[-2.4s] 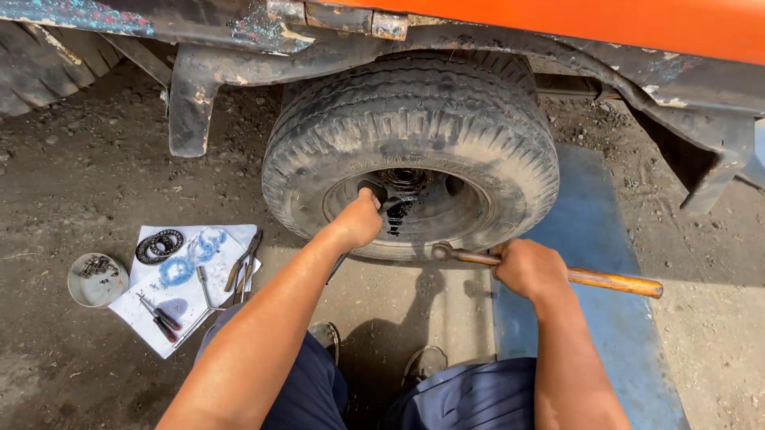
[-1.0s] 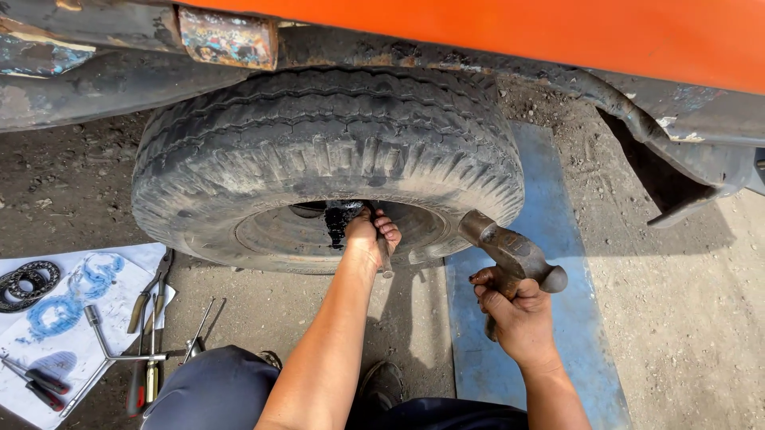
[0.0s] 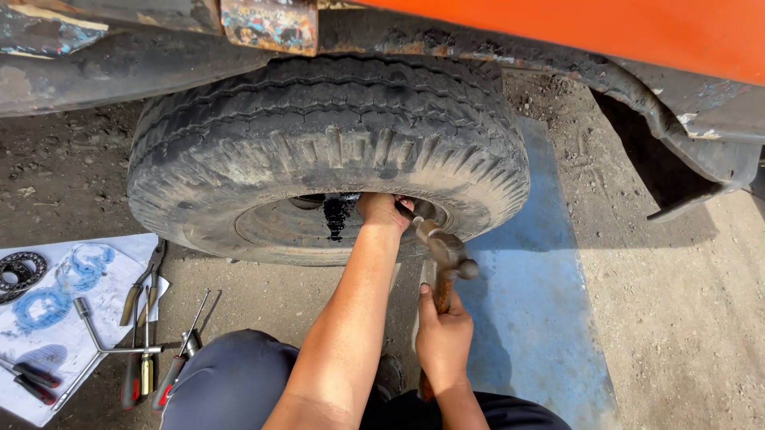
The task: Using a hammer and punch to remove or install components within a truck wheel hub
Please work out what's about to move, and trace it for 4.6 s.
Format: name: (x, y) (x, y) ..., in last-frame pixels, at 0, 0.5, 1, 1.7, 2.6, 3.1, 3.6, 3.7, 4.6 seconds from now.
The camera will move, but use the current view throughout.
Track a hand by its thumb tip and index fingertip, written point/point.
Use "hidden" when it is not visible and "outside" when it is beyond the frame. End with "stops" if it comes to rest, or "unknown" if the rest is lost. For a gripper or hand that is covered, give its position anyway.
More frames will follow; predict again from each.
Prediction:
ball-peen hammer with orange wooden handle: (442, 293) (484, 305) (467, 297) (483, 307) (458, 296) (486, 304) (470, 309) (468, 306) (505, 321)
steel chisel punch: (404, 210) (411, 219) (417, 211) (411, 216) (413, 212) (383, 255) (330, 256) (330, 253) (338, 258)
left hand: (391, 191)/(385, 186) (396, 190)/(389, 183) (398, 193)/(392, 187) (400, 184)/(394, 179) (397, 187)/(394, 180) (377, 238)/(386, 243) (325, 222)/(342, 237) (326, 215)/(341, 230) (343, 233)/(354, 244)
right hand: (428, 292)/(429, 312) (458, 293)/(456, 318) (457, 295)/(454, 305) (461, 292)/(466, 320) (456, 289)/(455, 311) (459, 289)/(460, 315) (438, 288)/(429, 309) (436, 286)/(426, 308) (473, 300)/(467, 327)

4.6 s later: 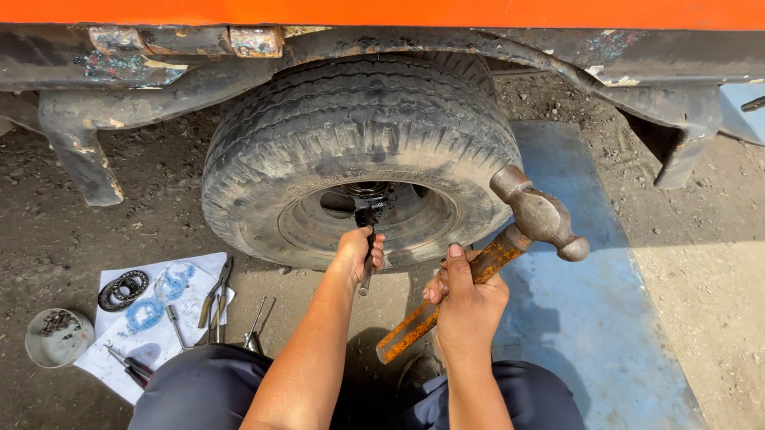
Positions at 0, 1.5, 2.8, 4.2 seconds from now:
ball-peen hammer with orange wooden handle: (484, 263) (478, 300) (453, 268) (486, 275)
steel chisel punch: (367, 251) (418, 210) (424, 205) (390, 220)
left hand: (370, 230)/(379, 237) (406, 193)/(403, 188) (410, 187)/(407, 183) (367, 194)/(363, 196)
right hand: (455, 248)/(453, 271) (442, 272)/(440, 289) (443, 269)/(444, 289) (458, 264)/(460, 281)

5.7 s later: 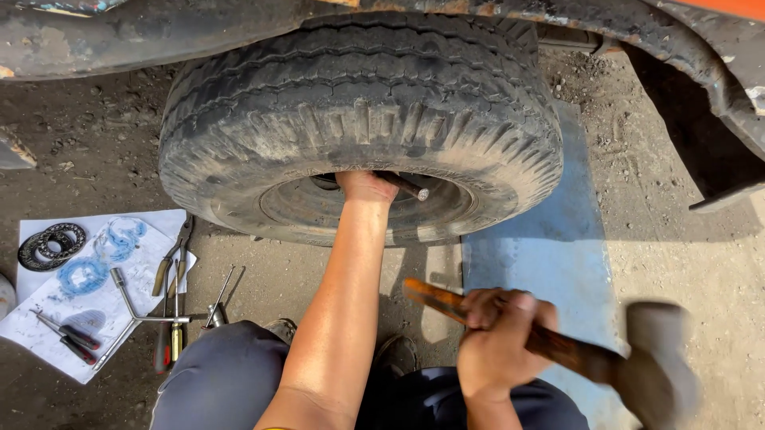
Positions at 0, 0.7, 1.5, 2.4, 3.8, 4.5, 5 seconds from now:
ball-peen hammer with orange wooden handle: (552, 346) (474, 304) (454, 294) (480, 309) (441, 293) (481, 312) (472, 308)
steel chisel punch: (397, 182) (389, 223) (393, 193) (392, 220) (393, 190) (386, 219) (393, 196)
right hand: (481, 283)/(480, 298) (447, 288)/(449, 311) (425, 283)/(431, 312) (453, 293)/(455, 320) (439, 290)/(433, 315) (451, 297)/(461, 321) (442, 293)/(446, 320)

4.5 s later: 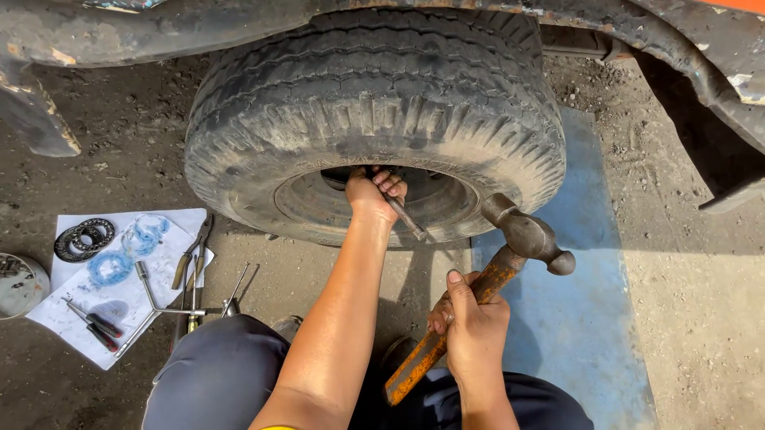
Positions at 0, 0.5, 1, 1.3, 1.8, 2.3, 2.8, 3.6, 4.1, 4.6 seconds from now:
ball-peen hammer with orange wooden handle: (482, 289) (474, 288) (577, 345) (465, 288) (479, 290) (460, 282) (594, 360) (441, 278) (216, 300) (88, 315)
steel chisel punch: (397, 205) (404, 184) (406, 183) (403, 189) (394, 211) (401, 185) (404, 183) (354, 267) (107, 288) (79, 216)
left hand: (371, 169)/(372, 174) (374, 156)/(374, 163) (375, 157)/(377, 164) (370, 160)/(373, 168) (369, 173)/(372, 177) (375, 161)/(374, 160) (375, 161)/(381, 161) (385, 232)/(376, 247) (153, 326)/(125, 293) (80, 219)/(109, 210)
right hand: (453, 275)/(462, 298) (445, 273)/(448, 298) (499, 284)/(484, 308) (441, 273)/(444, 298) (451, 275)/(460, 300) (436, 271)/(441, 298) (528, 295)/(520, 309) (412, 265)/(412, 286) (208, 322)/(223, 303) (107, 362)/(89, 331)

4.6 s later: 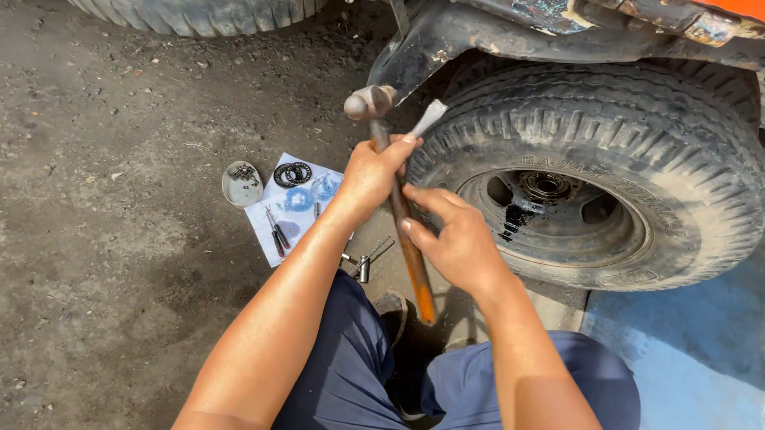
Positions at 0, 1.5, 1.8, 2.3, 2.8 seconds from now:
ball-peen hammer with orange wooden handle: (396, 197) (218, 178) (210, 168) (155, 174) (157, 152)
steel chisel punch: (406, 141) (207, 134) (211, 120) (158, 131) (163, 130)
left hand: (414, 142)/(416, 145) (204, 135)/(226, 139) (215, 131)/(224, 123) (168, 142)/(175, 138) (168, 127)/(180, 134)
right hand: (413, 223)/(410, 202) (470, 232)/(469, 238) (412, 233)/(414, 233) (351, 247)/(355, 253) (344, 237)/(345, 239)

